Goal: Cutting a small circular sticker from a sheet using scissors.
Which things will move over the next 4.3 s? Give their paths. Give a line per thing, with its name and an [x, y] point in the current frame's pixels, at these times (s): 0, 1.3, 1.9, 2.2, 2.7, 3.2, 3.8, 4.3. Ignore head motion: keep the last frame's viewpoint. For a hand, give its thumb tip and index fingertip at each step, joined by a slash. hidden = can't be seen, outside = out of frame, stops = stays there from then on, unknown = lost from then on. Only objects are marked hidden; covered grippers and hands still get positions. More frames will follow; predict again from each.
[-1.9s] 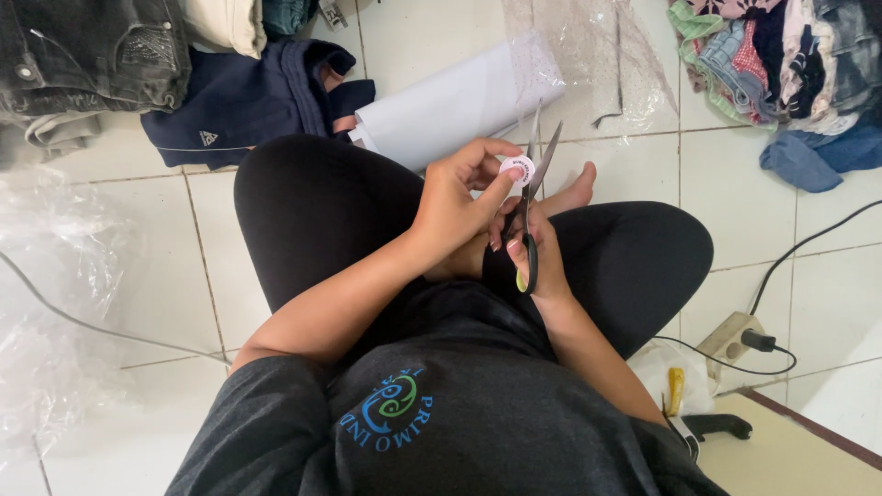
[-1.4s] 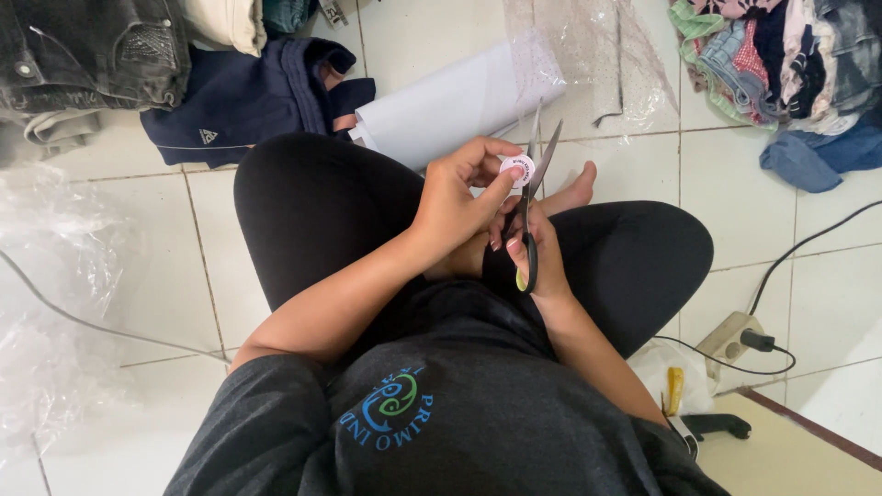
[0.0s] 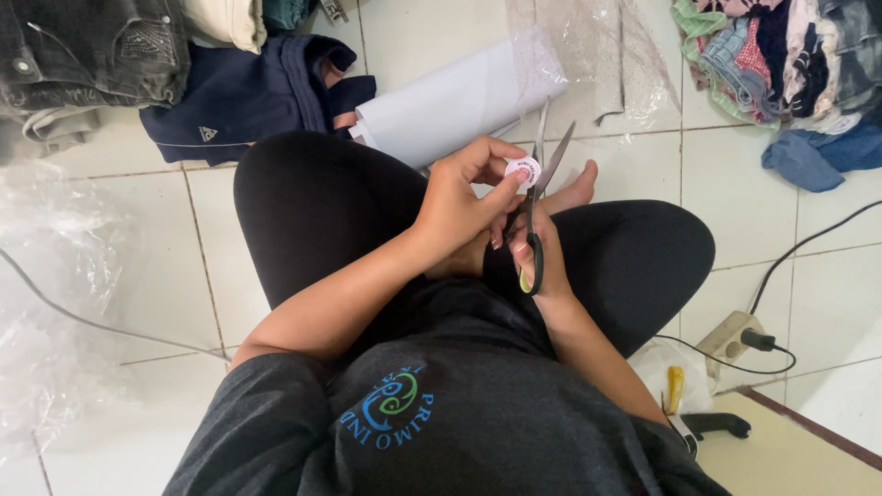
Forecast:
left hand: [523, 177]/[524, 154] [523, 176]/[524, 153] [525, 176]/[525, 155] [525, 176]/[525, 153] [526, 177]/[525, 154] [522, 170]/[520, 139] [511, 169]/[512, 153] [511, 162]/[511, 146]
right hand: [518, 245]/[503, 206] [520, 243]/[502, 204] [522, 241]/[500, 202] [523, 239]/[502, 202] [523, 237]/[500, 204] [526, 231]/[508, 202] [528, 239]/[526, 206] [523, 239]/[520, 200]

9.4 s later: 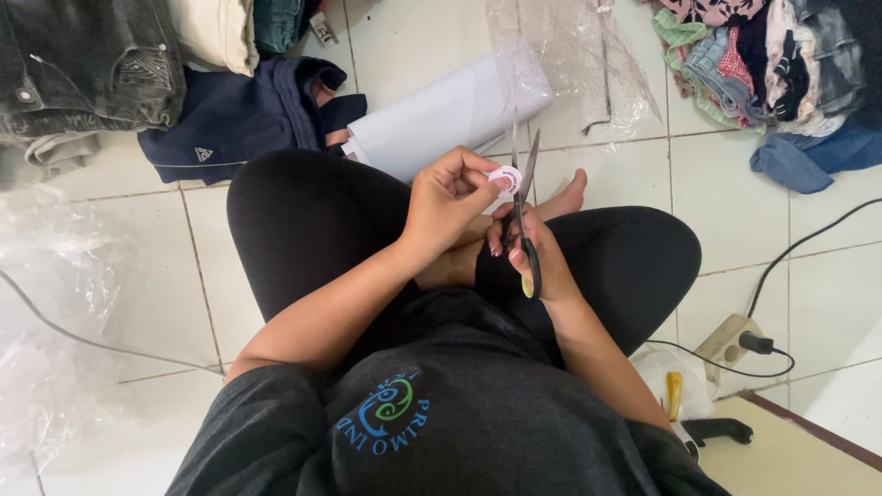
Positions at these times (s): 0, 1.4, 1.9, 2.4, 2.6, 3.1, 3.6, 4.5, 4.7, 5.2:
small round white and pink sticker: [506, 180] [510, 181] [509, 181] [510, 181] [509, 182] [501, 175] [483, 160] [503, 177] stops
left hand: [503, 183]/[497, 167] [508, 185]/[500, 170] [511, 185]/[503, 171] [510, 186]/[502, 172] [510, 186]/[503, 170] [498, 177]/[492, 163] [478, 158]/[481, 143] [498, 181]/[497, 166] stops

